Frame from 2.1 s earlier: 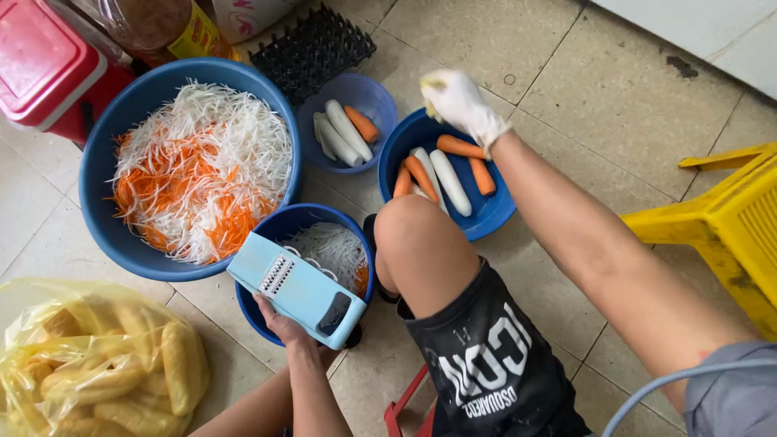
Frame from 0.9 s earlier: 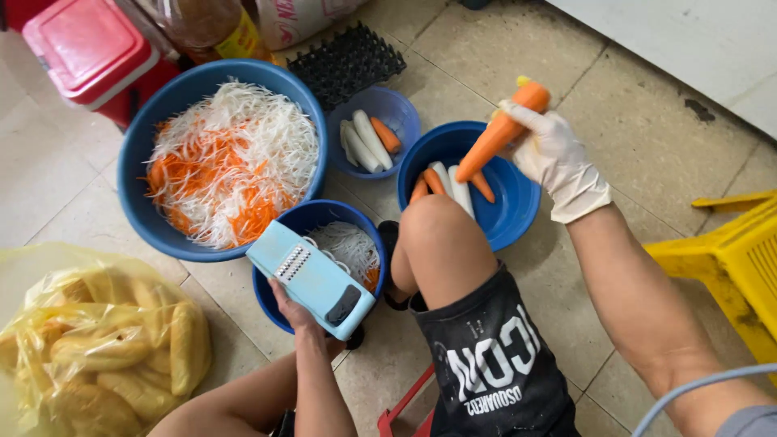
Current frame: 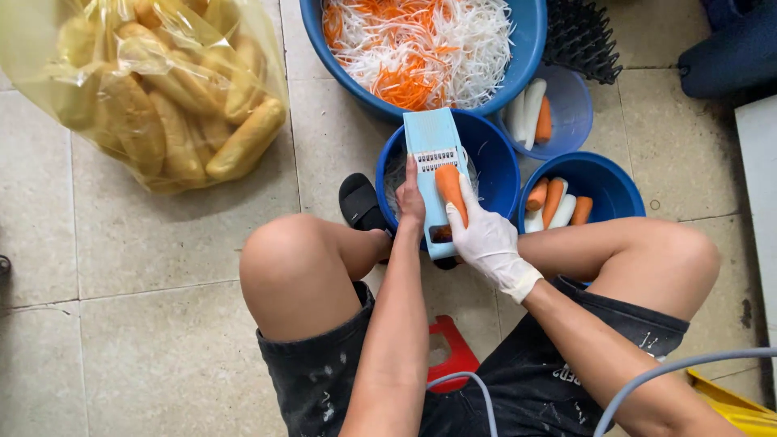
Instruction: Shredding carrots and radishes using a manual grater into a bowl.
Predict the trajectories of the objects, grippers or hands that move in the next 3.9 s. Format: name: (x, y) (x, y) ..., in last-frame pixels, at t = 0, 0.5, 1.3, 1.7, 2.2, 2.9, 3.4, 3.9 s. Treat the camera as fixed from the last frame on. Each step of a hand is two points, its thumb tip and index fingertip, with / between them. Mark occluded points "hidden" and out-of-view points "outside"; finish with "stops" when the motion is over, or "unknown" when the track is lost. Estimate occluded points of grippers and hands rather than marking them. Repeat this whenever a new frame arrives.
large peeled carrot: (452, 194) (420, 116) (418, 110) (434, 160) (430, 134) (442, 160) (443, 173) (445, 193)
right hand: (449, 211)/(464, 172) (434, 124)/(440, 101) (424, 127)/(435, 97) (439, 180)/(446, 148) (433, 151)/(442, 122) (451, 183)/(452, 158) (451, 192)/(452, 164) (456, 203)/(458, 176)

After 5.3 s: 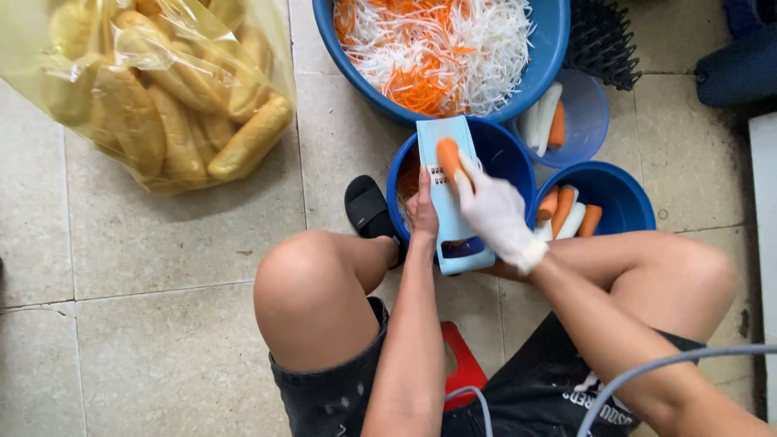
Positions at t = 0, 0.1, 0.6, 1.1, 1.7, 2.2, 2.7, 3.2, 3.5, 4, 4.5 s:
large peeled carrot: (452, 163) (459, 222) (456, 219) (458, 221) (445, 173) (460, 198) (456, 207) (461, 190) (434, 104) stops
right hand: (457, 177)/(459, 155) (467, 242)/(466, 213) (462, 226)/(461, 202) (461, 227)/(461, 202) (448, 187)/(449, 163) (454, 218)/(467, 186) (457, 234)/(465, 206) (464, 209)/(468, 189) (434, 116)/(440, 99) (441, 127)/(441, 110) (438, 114)/(438, 107)

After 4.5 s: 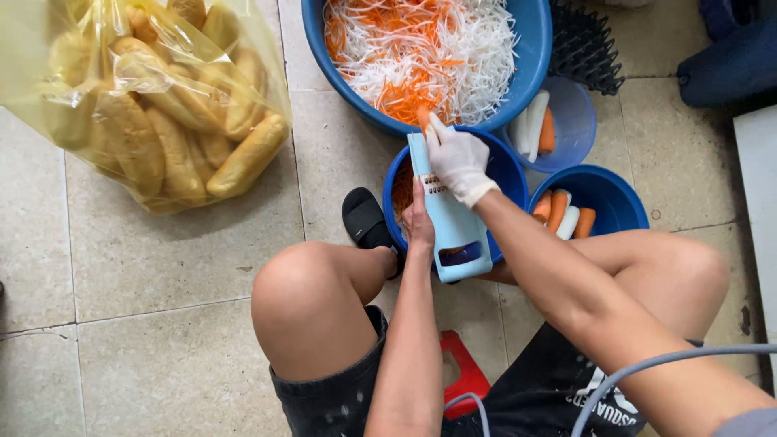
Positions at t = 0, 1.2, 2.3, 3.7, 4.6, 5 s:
light blue grater: (449, 206) (433, 189) (451, 200) (450, 200) (449, 202) (454, 209)
large peeled carrot: (425, 120) (474, 176) (456, 211) (450, 197) (449, 178) (430, 124)
left hand: (415, 179)/(435, 183) (406, 170)/(433, 167) (419, 178)/(442, 184) stops
right hand: (426, 126)/(426, 119) (460, 182)/(465, 169) (463, 231)/(461, 203) (461, 216)/(457, 189) (454, 186)/(449, 168) (438, 132)/(432, 120)

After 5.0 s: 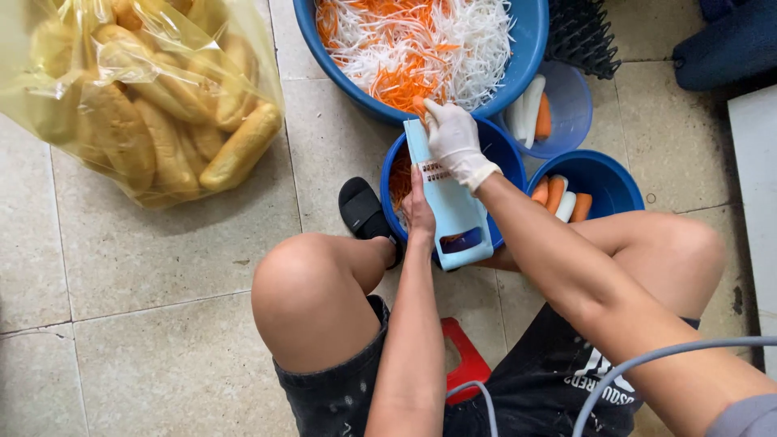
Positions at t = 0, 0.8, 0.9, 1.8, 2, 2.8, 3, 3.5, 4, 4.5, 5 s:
large peeled carrot: (421, 110) (450, 203) (438, 153) (446, 187) (449, 192) (450, 205) (425, 115) (421, 112) (425, 114) (447, 174) (451, 182)
right hand: (429, 119)/(423, 107) (455, 214)/(453, 200) (442, 163)/(439, 156) (453, 209)/(451, 190) (455, 209)/(453, 191) (458, 221)/(456, 208) (427, 119)/(430, 114) (430, 125)/(430, 128) (428, 117)/(427, 117) (451, 179)/(450, 174) (457, 195)/(458, 188)

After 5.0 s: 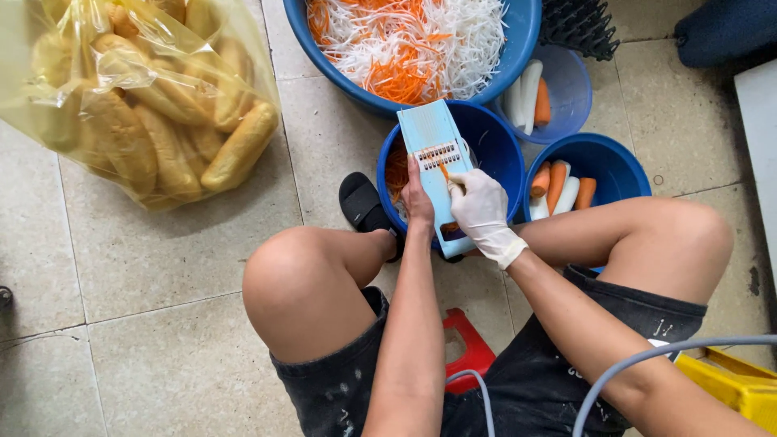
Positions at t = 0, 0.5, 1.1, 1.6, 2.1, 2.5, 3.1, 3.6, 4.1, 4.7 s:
light blue grater: (439, 177) (444, 181) (445, 171) (466, 168) (449, 186) (436, 181) (439, 186) (438, 190) (437, 188) (433, 180)
large peeled carrot: (444, 172) (464, 91) hidden hidden hidden hidden hidden hidden hidden hidden
tapered peeled carrot: (555, 185) (555, 185) (557, 192) (576, 162) (561, 121) (454, 201) (407, 109) (414, 129) (425, 147) (435, 206)
left hand: (410, 159)/(437, 160) (409, 159)/(430, 153) (415, 145)/(435, 134) (430, 135)/(462, 125) (411, 159)/(435, 147) (403, 160)/(428, 157) (402, 161)/(424, 165) (403, 165)/(427, 170) (404, 167)/(428, 171) (399, 162)/(426, 163)
right hand: (451, 185)/(451, 178) (467, 97)/(466, 87) (547, 155)/(543, 163) (491, 113)/(486, 117) (553, 122)/(544, 118) (454, 221)/(462, 182) (416, 130)/(424, 99) (422, 145)/(425, 116) (436, 163)/(434, 133) (446, 228)/(445, 196)

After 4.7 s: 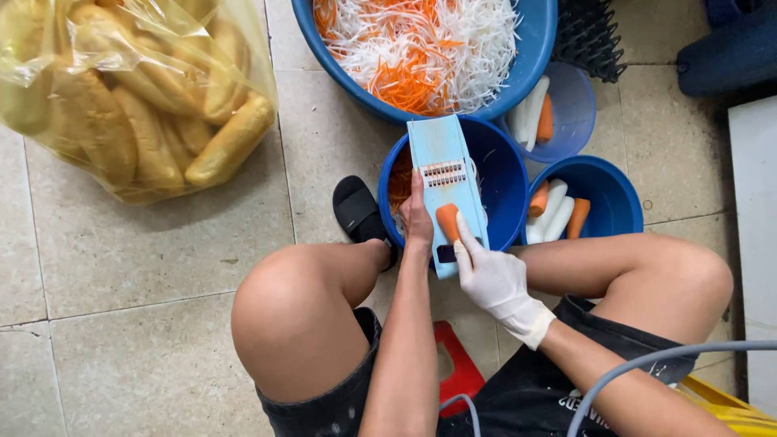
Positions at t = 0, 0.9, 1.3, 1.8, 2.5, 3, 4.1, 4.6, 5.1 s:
light blue grater: (447, 194) (450, 195) (448, 198) (448, 200) (449, 201) (455, 200) (453, 197) (453, 203) (467, 204)
tapered peeled carrot: (450, 226) (450, 225) (448, 184) (452, 194) (440, 152) (442, 140) (460, 211) (425, 89) (515, 177)
left hand: (414, 173)/(440, 175) (416, 173)/(441, 174) (418, 176)/(441, 180) (418, 176)/(443, 179) (419, 176)/(442, 187) (421, 175)/(447, 182) (423, 176)/(447, 173) (420, 173)/(443, 177) (427, 170)/(479, 160)
right hand: (459, 249)/(459, 214) (459, 245)/(458, 211) (458, 201)/(457, 171) (459, 217)/(460, 188) (444, 169)/(447, 139) (446, 154)/(448, 130) (460, 230)/(462, 203) (433, 103)/(432, 103) (527, 170)/(514, 185)

